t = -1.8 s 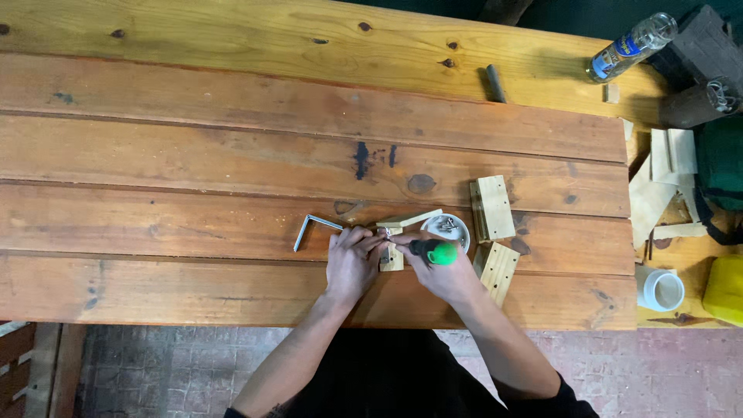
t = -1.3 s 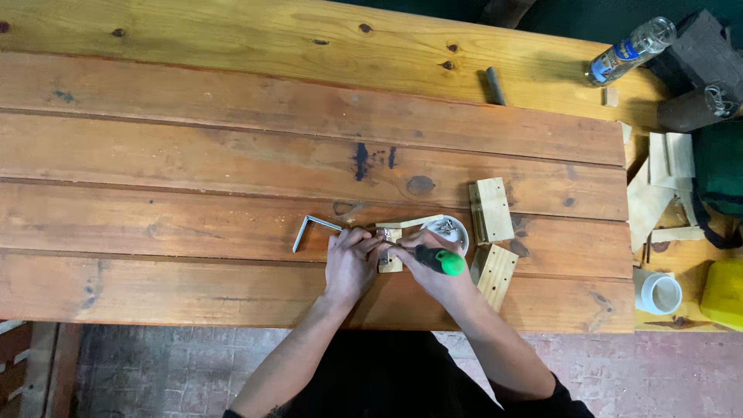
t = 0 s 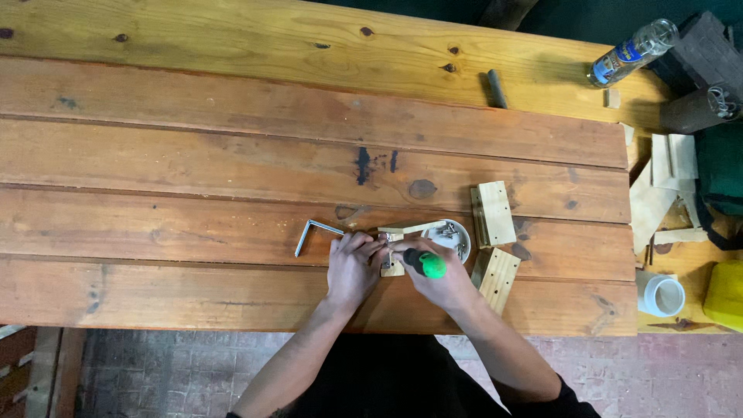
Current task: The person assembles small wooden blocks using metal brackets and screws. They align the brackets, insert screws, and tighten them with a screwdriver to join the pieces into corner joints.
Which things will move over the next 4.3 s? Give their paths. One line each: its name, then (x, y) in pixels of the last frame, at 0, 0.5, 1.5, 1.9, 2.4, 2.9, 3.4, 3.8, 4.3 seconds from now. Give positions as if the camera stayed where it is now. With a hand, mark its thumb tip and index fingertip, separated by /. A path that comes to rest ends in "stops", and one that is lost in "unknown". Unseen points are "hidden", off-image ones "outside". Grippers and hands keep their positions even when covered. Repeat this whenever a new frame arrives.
wooden corner joint with bracket: (396, 233) (396, 233) (397, 231) (397, 232) (398, 227) (400, 234) (403, 238) (395, 248) (380, 247)
left hand: (387, 248)/(386, 242) (387, 248)/(385, 242) (386, 245)/(384, 244) (377, 249)/(383, 246) (373, 252)/(385, 243) (403, 281)/(374, 250) (372, 269)/(369, 242) (360, 279)/(370, 254) (346, 281)/(352, 250)
right hand: (396, 252)/(392, 248) (396, 248)/(407, 248) (408, 269)/(416, 265) (425, 243)/(445, 226) (416, 240)/(425, 210) (435, 245)/(428, 230) (465, 274)/(471, 256) (442, 289)/(430, 267) (418, 271)/(411, 255)

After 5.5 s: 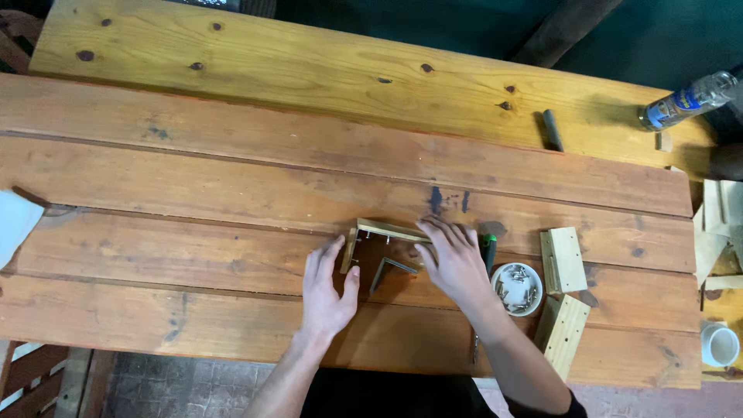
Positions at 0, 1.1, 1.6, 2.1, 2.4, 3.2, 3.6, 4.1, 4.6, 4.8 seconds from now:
wooden corner joint with bracket: (377, 230) (396, 236) (396, 236) (396, 236) (396, 236) (396, 236) (386, 235) (373, 219) stops
shorter drilled wooden plank: (568, 259) (575, 257) (595, 325) (580, 329) (561, 323) (466, 308) (466, 318) stops
longer drilled wooden plank: (564, 337) (564, 337) (576, 358) (556, 347) (535, 343) (467, 328) stops
left hand: (353, 268)/(343, 238) (579, 296)/(568, 262) (588, 360)/(582, 330) (568, 364)/(561, 332) (552, 366)/(543, 330) (436, 337)/(436, 311) (361, 272)/(347, 252) (360, 251)/(353, 233) (358, 250)/(346, 228) (360, 253)/(345, 229)
right hand: (418, 244)/(418, 223) (575, 285)/(583, 266) (583, 356)/(596, 336) (575, 352)/(586, 333) (558, 350)/(567, 328) (464, 317)/(473, 299) (387, 259)/(393, 227) (381, 223)/(380, 224) (375, 223)/(370, 210) (377, 226)/(373, 204)

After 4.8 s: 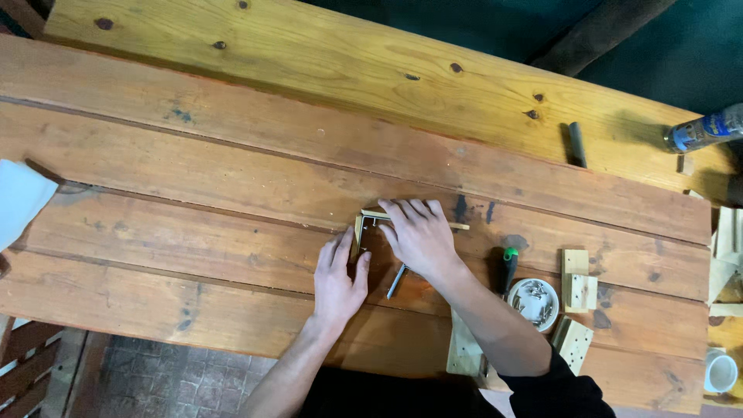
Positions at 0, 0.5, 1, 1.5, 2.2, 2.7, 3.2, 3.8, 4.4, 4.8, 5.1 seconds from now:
wooden corner joint with bracket: (377, 216) (384, 220) (391, 222) stops
shorter drilled wooden plank: (466, 331) (466, 331) (466, 331) (471, 313) (438, 312) (441, 329) (441, 329) (441, 329) (448, 322) stops
longer drilled wooden plank: (464, 344) (464, 344) (464, 344) (480, 330) (464, 326) (478, 340) (480, 341) (485, 342) (485, 342) (485, 342) (484, 335)
left hand: (366, 253)/(352, 228) (362, 256)/(338, 228) (423, 309)/(424, 297) (483, 330)/(449, 285) (447, 328)/(422, 282) (393, 293)/(381, 288) (384, 280)/(389, 282) (465, 326)/(468, 305) (453, 332)/(449, 313) (448, 331)/(451, 312) (450, 339)/(455, 327)
right hand: (385, 227)/(383, 204) (402, 247)/(410, 219) (485, 308)/(491, 296) (492, 339)/(485, 323) (469, 345)/(479, 320) (449, 302)/(453, 296) (468, 294)/(472, 288) (468, 296)/(464, 295) (462, 286)/(461, 284) (460, 291)/(462, 283) (480, 305)/(486, 288)

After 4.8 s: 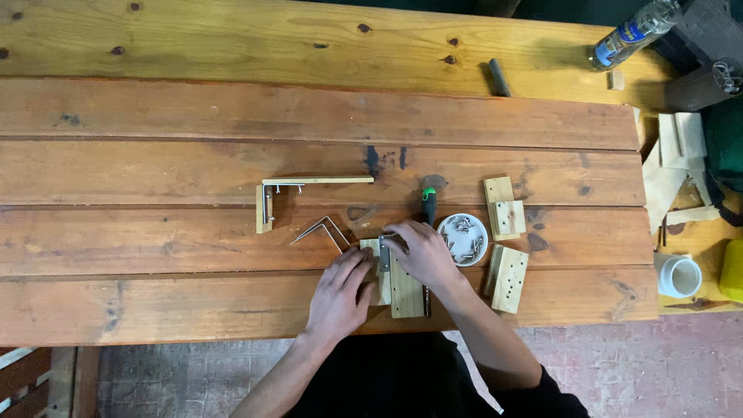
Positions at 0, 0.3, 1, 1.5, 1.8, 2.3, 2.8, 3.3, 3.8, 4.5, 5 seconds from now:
longer drilled wooden plank: (406, 280) (406, 276) (426, 283) (417, 284) (401, 284) (422, 256) (413, 255) (415, 259) (402, 272) stops
single metal corner bracket: (384, 252) (385, 251) (385, 251) (385, 251) (385, 251) (385, 251) (385, 251) (385, 251) (385, 251) (380, 256) (408, 246)
left hand: (376, 281)/(373, 261) (375, 287)/(378, 274) (409, 319)/(416, 307) (399, 314)/(394, 300) (365, 271)/(356, 259) (378, 258)/(373, 244) (379, 285)/(376, 274) (380, 286)/(381, 276) (377, 286)/(380, 272) (372, 293)/(373, 277) (375, 290)/(370, 269)
right hand: (385, 241)/(385, 233) (409, 251)/(411, 233) (436, 257)/(435, 251) (441, 253)/(432, 239) (433, 298)/(426, 277) (435, 269)/(438, 250) (414, 268)/(431, 248) (419, 268)/(418, 258) (400, 282)/(417, 260) (376, 240)/(376, 238) (406, 228)/(407, 226)

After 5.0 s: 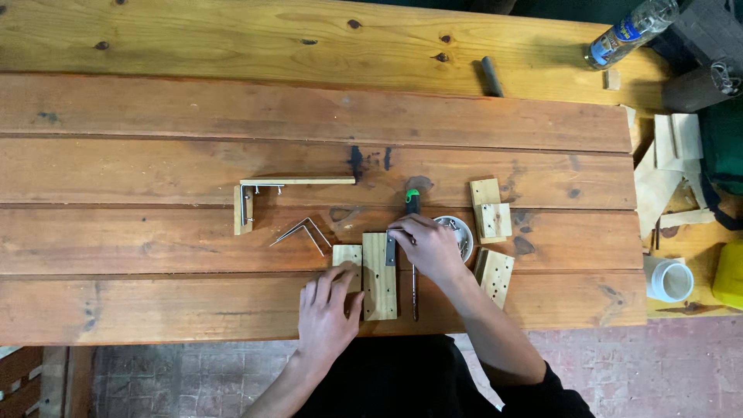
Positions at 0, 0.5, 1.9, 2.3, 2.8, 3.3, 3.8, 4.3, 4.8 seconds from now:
shorter drilled wooden plank: (346, 271) (344, 272) (401, 200) (398, 196) (384, 193) (389, 205) (375, 202) (375, 203) (384, 222)
single metal corner bracket: (391, 248) (391, 249) (390, 246) (390, 246) (390, 246) (390, 246) (390, 246) (389, 242) (400, 223)
left hand: (358, 293)/(352, 272) (356, 299)/(341, 270) (389, 200)/(397, 169) (385, 190)/(387, 170) (356, 194)/(357, 179) (369, 219)/(366, 209) (366, 214)/(363, 205) (363, 209)/(362, 197) (373, 229)/(378, 219)
right hand: (391, 230)/(392, 228) (388, 231)/(388, 228) (401, 213)/(406, 198) (404, 205)/(409, 197) (419, 188)/(422, 170) (398, 198)/(396, 191) (416, 199)/(411, 182) (399, 224)/(395, 217) (401, 211)/(405, 198)

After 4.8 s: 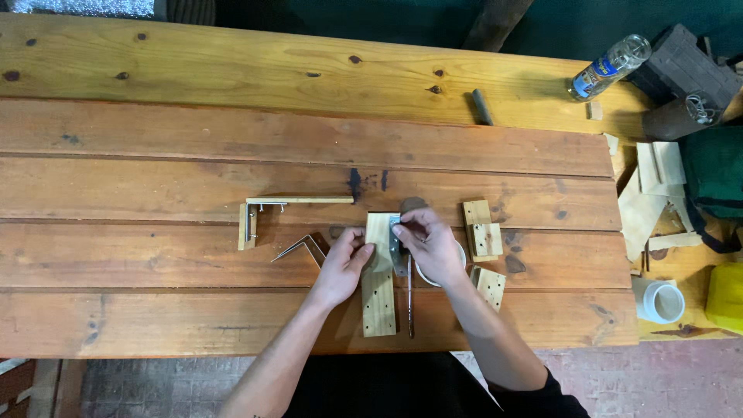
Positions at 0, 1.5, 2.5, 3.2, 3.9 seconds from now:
shorter drilled wooden plank: (381, 240) (380, 250) (396, 238) (384, 248) (379, 248)
single metal corner bracket: (396, 242) (393, 254) (399, 260) (391, 267) (387, 267)
left hand: (371, 247)/(375, 238) (371, 259)/(372, 247) (390, 286)/(368, 274) (383, 286)/(384, 268) (382, 286)/(383, 270)
right hand: (397, 230)/(401, 218) (396, 241)/(404, 217) (412, 245)/(418, 233) (399, 253)/(402, 245) (394, 253)/(398, 246)

